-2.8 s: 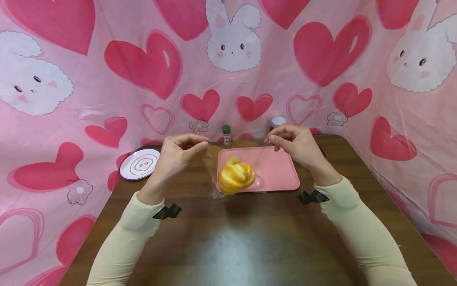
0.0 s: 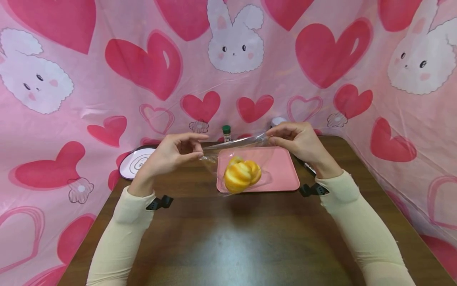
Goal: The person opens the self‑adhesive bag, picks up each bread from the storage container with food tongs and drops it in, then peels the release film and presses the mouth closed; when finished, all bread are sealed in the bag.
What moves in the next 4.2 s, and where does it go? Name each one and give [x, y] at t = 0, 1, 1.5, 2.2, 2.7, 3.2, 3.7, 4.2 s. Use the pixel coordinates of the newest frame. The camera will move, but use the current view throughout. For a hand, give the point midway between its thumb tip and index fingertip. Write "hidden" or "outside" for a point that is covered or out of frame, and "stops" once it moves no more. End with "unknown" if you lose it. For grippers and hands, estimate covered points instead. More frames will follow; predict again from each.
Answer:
clear plastic bag of bread: [241, 167] [258, 180] [252, 180] [252, 177] [240, 174] [216, 176] [196, 189] [192, 189]
left hand: [205, 149] [256, 153] [240, 163] [216, 174] [195, 163] [175, 159] [160, 167] [160, 164]
right hand: [269, 138] [262, 147] [260, 149] [262, 144] [260, 141] [240, 151] [222, 165] [223, 168]

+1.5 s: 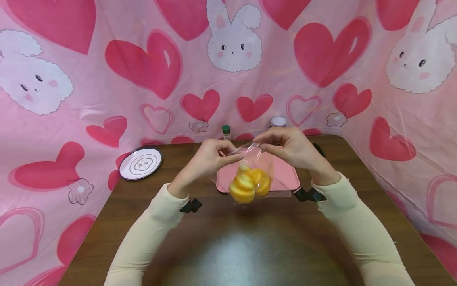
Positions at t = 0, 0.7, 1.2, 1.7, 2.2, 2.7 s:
clear plastic bag of bread: [251, 176] [251, 174] [239, 171] [216, 173] [196, 185] [192, 186]
left hand: [239, 160] [215, 170] [195, 160] [175, 157] [161, 164] [161, 161]
right hand: [259, 145] [260, 140] [258, 138] [239, 148] [222, 162] [223, 165]

